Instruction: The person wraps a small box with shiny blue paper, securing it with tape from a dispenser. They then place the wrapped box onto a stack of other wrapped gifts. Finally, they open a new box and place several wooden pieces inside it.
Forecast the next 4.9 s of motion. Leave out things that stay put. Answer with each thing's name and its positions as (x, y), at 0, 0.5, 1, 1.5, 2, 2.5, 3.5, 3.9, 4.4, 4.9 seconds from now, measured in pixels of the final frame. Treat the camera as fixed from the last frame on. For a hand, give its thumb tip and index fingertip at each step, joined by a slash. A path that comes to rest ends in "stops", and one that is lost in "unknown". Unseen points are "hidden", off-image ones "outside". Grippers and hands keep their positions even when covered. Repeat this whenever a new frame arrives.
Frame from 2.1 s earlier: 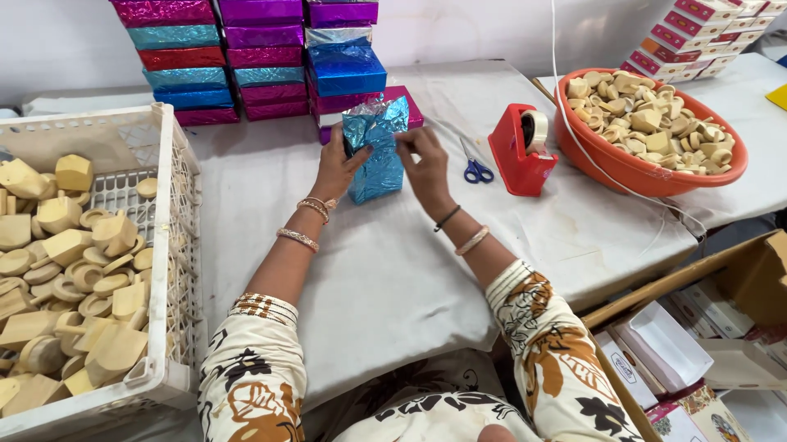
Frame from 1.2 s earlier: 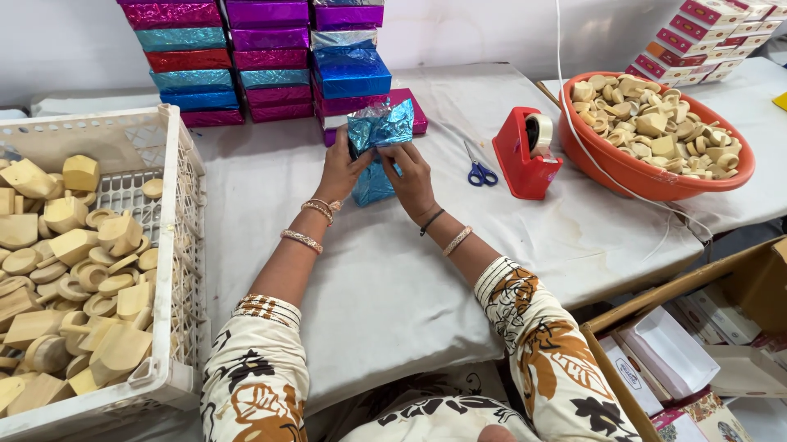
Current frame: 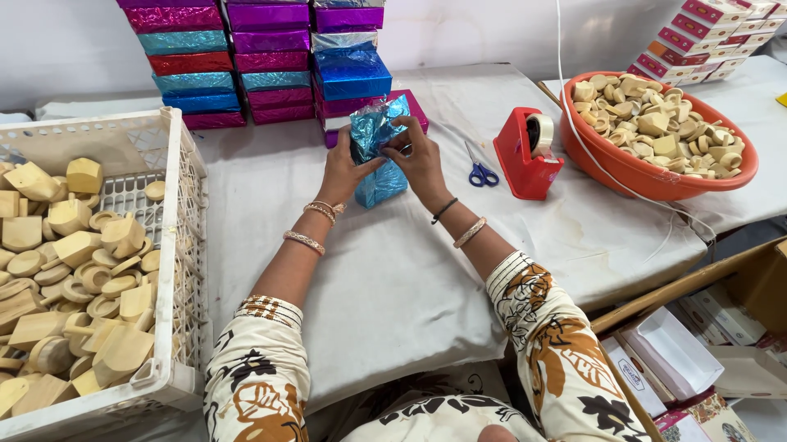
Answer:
left hand: (387, 160)/(361, 127) (383, 161)/(366, 128) (388, 165)/(367, 125) (379, 150)/(374, 129) (374, 145)/(371, 132) (374, 144)/(374, 135) (370, 119)/(365, 112) (373, 117)/(365, 115) (372, 117)/(364, 114) (378, 108)/(363, 94)
right hand: (386, 148)/(395, 122) (386, 142)/(401, 85) (384, 146)/(402, 94) (382, 149)/(402, 100) (386, 141)/(407, 107) (396, 135)/(405, 112) (399, 116)/(407, 100) (401, 112)/(412, 106) (390, 119)/(408, 103) (395, 116)/(405, 110)

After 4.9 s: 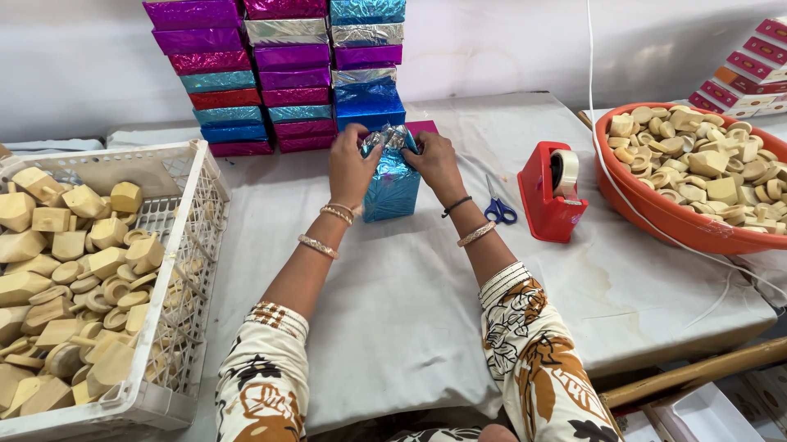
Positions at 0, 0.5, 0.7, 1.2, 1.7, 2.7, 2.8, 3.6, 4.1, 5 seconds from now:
left hand: (380, 146)/(366, 132) (399, 180)/(398, 162) (398, 188)/(396, 174) (401, 188)/(395, 168) (398, 186)/(396, 170) (379, 164)/(386, 140) (373, 152)/(380, 136) (368, 145)/(363, 142) (373, 141)/(366, 139) (374, 162)/(372, 162)
right hand: (404, 152)/(415, 145) (403, 151)/(417, 148) (407, 155)/(417, 141) (404, 153)/(406, 134) (401, 143)/(409, 127) (392, 169)/(395, 148) (391, 171)/(395, 155) (394, 178)/(380, 163) stops

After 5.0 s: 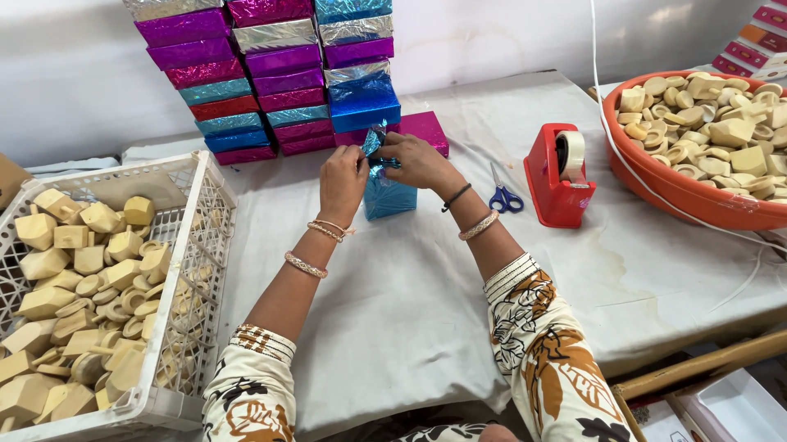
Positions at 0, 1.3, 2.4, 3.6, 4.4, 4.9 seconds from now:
left hand: (364, 159)/(362, 159) (369, 170)/(384, 164) (375, 176)/(361, 143) (381, 192)/(372, 152) (376, 184)/(383, 172) (385, 179)/(383, 167)

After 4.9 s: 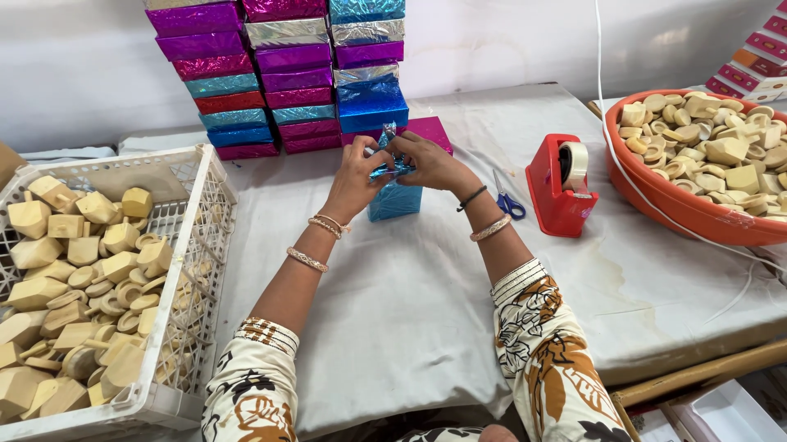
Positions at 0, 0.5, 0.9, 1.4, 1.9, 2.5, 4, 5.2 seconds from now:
left hand: (391, 180)/(390, 168) (394, 175)/(393, 167) (384, 169)/(373, 121) (379, 164)/(364, 135) (377, 162)/(366, 141) (371, 160)/(356, 154) (389, 173)/(394, 167) (385, 148)/(377, 135)
right hand: (396, 183)/(392, 157) (406, 161)/(400, 138) (398, 156)/(402, 127) (393, 160)/(405, 132) (389, 168)/(383, 157) (389, 170)/(380, 157) (410, 144)/(402, 126) (400, 144)/(400, 130)

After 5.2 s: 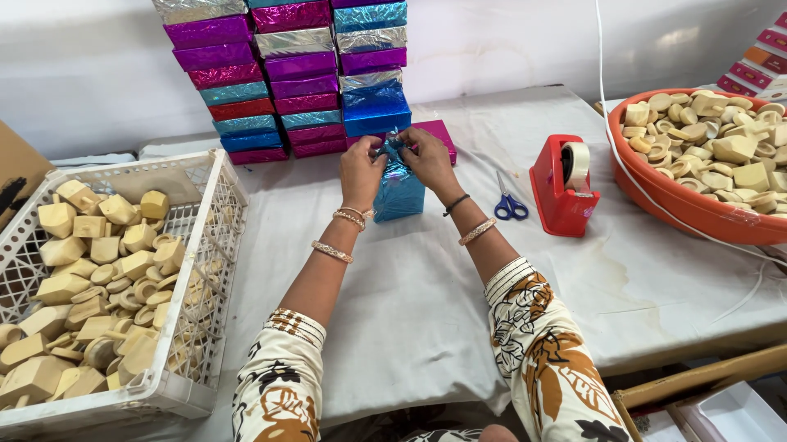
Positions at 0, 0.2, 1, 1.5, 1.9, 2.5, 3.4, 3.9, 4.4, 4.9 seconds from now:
left hand: (387, 155)/(379, 142) (387, 154)/(383, 149) (383, 154)/(383, 147) (389, 160)/(387, 148) (388, 170)/(390, 166) (385, 184)/(392, 176) (386, 186)/(397, 166) (391, 186)/(400, 166) stops
right hand: (402, 151)/(402, 137) (400, 150)/(400, 139) (396, 161)/(399, 146) (402, 157)/(402, 151) (405, 168)/(405, 165) (407, 182)/(405, 170) (407, 176)/(408, 167) (535, 146)/(545, 144) (603, 173)/(606, 185) (612, 166)/(610, 171)

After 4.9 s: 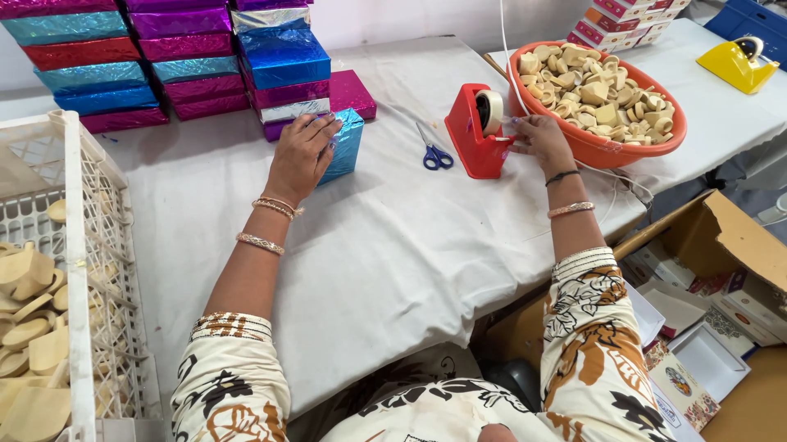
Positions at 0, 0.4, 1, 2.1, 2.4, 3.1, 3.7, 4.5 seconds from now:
piece of clear tape: hidden (502, 140) (504, 144) (396, 124) (346, 109) (339, 115) hidden hidden
left hand: (332, 146)/(341, 123) (331, 145)/(339, 123) (329, 141)/(340, 121) (324, 144)/(333, 129) (327, 143)/(332, 127) (324, 144)/(332, 127) (322, 143)/(322, 129) (311, 143)/(311, 129)
right hand: (513, 119)/(510, 125) (507, 139)/(512, 138) (504, 144)/(505, 146) (398, 126)/(401, 128) (348, 109)/(352, 110) (343, 117)/(350, 116) (344, 117)/(352, 102) (402, 103)/(404, 99)

